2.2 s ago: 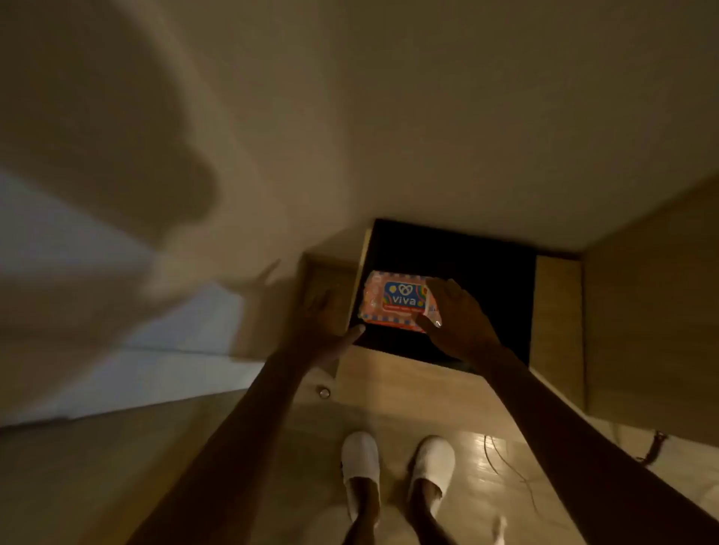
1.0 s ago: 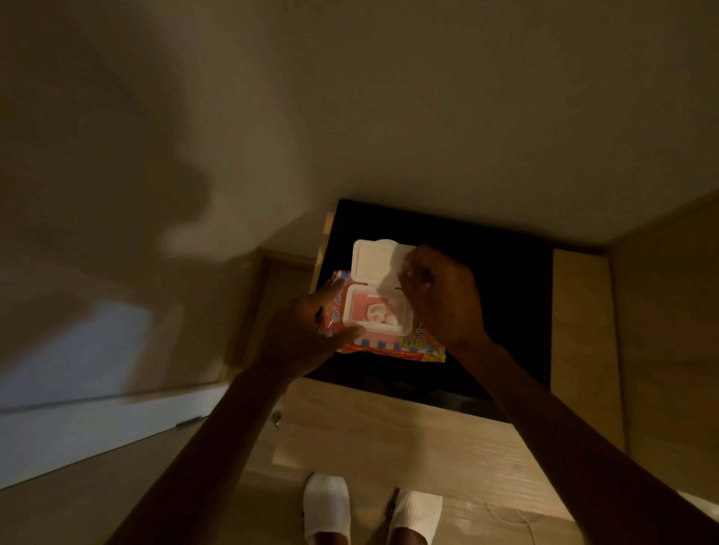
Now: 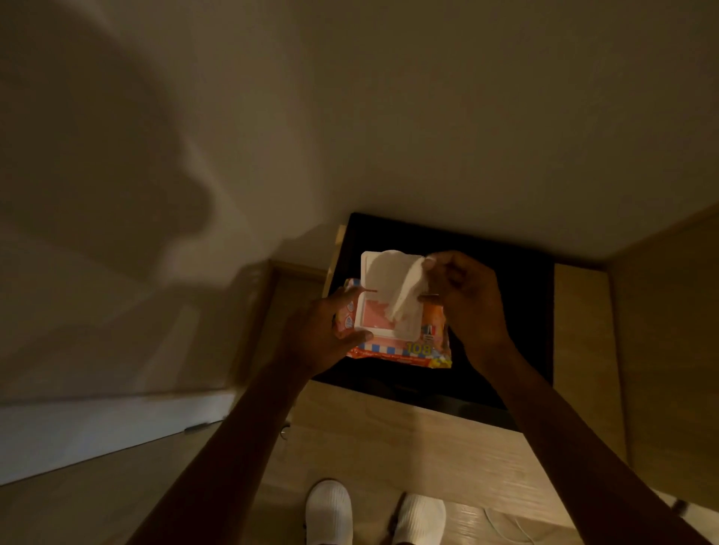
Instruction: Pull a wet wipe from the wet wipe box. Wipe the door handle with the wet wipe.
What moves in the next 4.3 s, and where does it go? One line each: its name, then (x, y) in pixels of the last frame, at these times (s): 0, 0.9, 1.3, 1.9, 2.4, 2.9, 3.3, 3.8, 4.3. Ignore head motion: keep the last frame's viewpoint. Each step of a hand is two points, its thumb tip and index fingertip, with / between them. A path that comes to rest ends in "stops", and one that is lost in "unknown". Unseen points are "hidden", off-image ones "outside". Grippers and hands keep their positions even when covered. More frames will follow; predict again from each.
pink wet wipe pack with white flip lid: (393, 324) (402, 351) (399, 378) (399, 378) (399, 378) hidden hidden hidden hidden
white wet wipe: (409, 290) (594, 354) hidden hidden hidden hidden hidden hidden hidden
left hand: (374, 332)/(362, 285) (409, 437)/(385, 337) unknown
right hand: (428, 265)/(425, 265) (688, 209)/(688, 207) unknown

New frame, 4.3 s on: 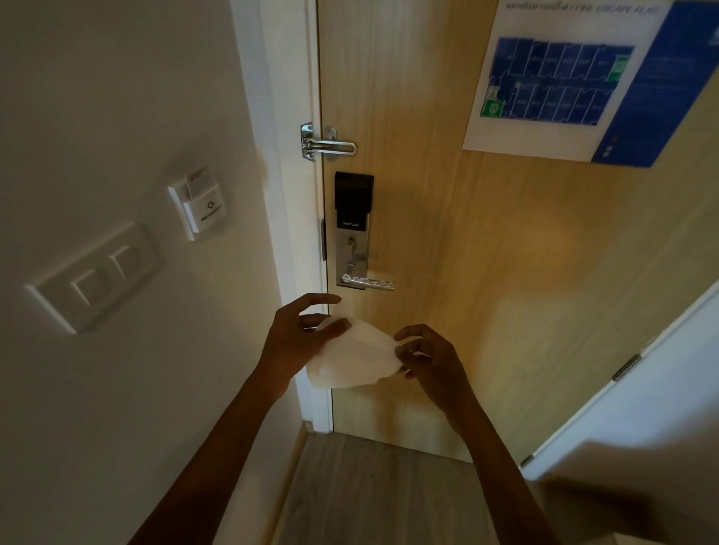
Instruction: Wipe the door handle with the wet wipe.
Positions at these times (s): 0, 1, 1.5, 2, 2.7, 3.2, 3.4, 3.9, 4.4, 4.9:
white wet wipe: (352, 354) (346, 364) (336, 357) (353, 316) (373, 303) (375, 305) (358, 304) (359, 302) (363, 298) (356, 304)
left hand: (348, 317)/(341, 298) (362, 316)/(355, 309) (354, 310)/(346, 308) (335, 295)/(337, 287) (351, 310)/(352, 297) (362, 285)/(364, 287) (361, 267)/(366, 271) (347, 271)/(356, 274) (349, 294)/(343, 278) (342, 291)/(340, 287)
right hand: (399, 348)/(397, 341) (376, 329)/(379, 326) (361, 321)/(366, 318) (397, 280)/(388, 282) (368, 259)/(366, 262) (384, 264)/(377, 287) (382, 290)/(378, 305) (385, 295)/(399, 285) (382, 295)/(388, 278) (376, 300)/(378, 297)

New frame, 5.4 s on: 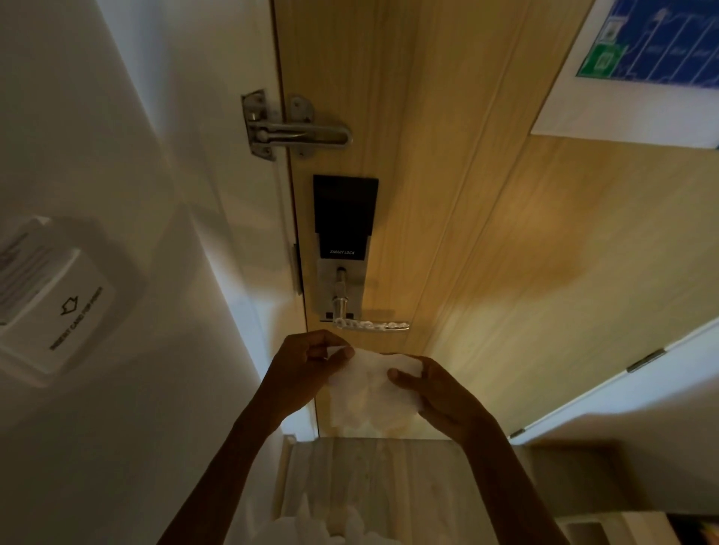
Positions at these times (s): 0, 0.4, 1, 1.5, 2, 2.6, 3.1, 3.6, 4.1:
white wet wipe: (372, 389) (371, 399) (415, 315) (384, 327) (382, 330) (396, 329) (387, 328) (392, 328) (412, 340)
left hand: (348, 349)/(350, 349) (350, 355)/(350, 354) (319, 308)/(326, 308) (330, 292)/(333, 304) (331, 292)/(337, 307) (331, 292)/(337, 305) (329, 289)/(335, 307) (331, 288)/(335, 307) (325, 282)/(330, 305)
right hand: (385, 370)/(373, 357) (383, 375)/(375, 373) (420, 312)/(415, 290) (386, 331)/(383, 307) (382, 332)/(382, 330) (395, 330)/(398, 330) (387, 331)/(390, 331) (393, 331)/(394, 331) (411, 331)/(409, 342)

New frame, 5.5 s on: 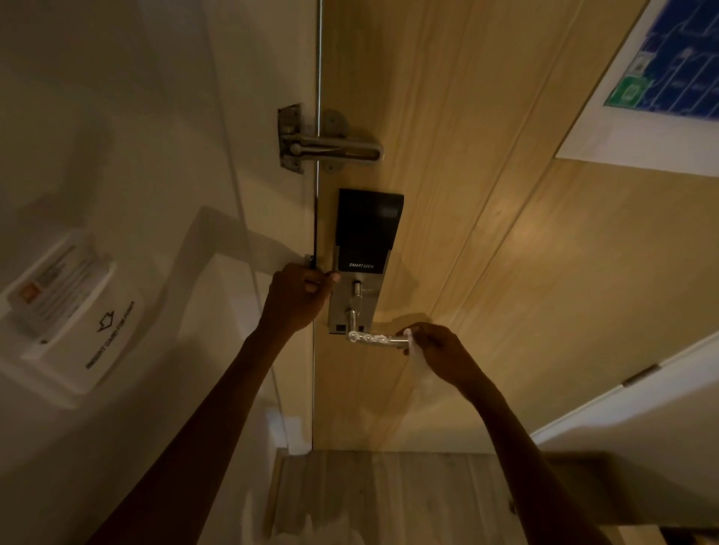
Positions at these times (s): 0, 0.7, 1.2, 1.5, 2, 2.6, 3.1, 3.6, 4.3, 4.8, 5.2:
white wet wipe: (416, 353) (402, 344) (426, 348) (405, 342) (419, 360) (423, 351) (412, 344) (410, 342) (411, 339) stops
right hand: (413, 327)/(403, 339) (401, 326)/(395, 342) (410, 334)/(403, 331) (399, 331)/(393, 339) (414, 327)/(394, 342) (399, 358)/(401, 345) (404, 332)/(402, 346) (401, 334)/(401, 350) (399, 345)/(403, 351) (400, 333)/(405, 352) (409, 330)/(404, 350)

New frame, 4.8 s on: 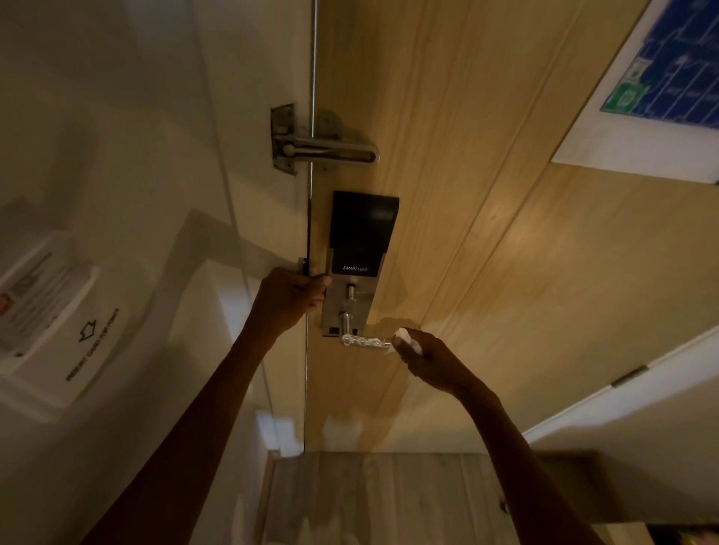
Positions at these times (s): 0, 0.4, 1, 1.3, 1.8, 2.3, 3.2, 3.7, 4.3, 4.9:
white wet wipe: (406, 340) (408, 340) (426, 356) (437, 355) (415, 320) (359, 322) (423, 335) (428, 331) (402, 334) (418, 342)
right hand: (394, 337)/(399, 355) (403, 334)/(398, 354) (416, 346)/(413, 351) (422, 342)/(420, 348) (417, 326)/(416, 302) (355, 331)/(356, 316) (416, 335)/(413, 326) (430, 324)/(425, 312) (399, 328)/(394, 321) (418, 349)/(414, 341)

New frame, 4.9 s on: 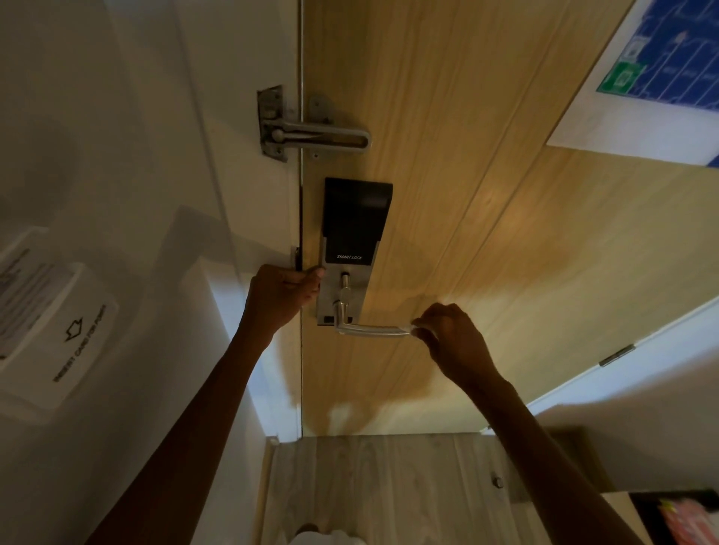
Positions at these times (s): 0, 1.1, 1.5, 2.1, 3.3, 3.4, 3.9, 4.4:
white wet wipe: (413, 328) (391, 353) (396, 356) (364, 354) (385, 345) (367, 373) (352, 347) (353, 344)
right hand: (413, 335)/(409, 328) (396, 341)/(393, 340) (392, 348)/(385, 343) (357, 346)/(351, 348) (388, 352)/(390, 342) (372, 363)/(367, 352) (353, 339)/(342, 332) (358, 343)/(348, 330)

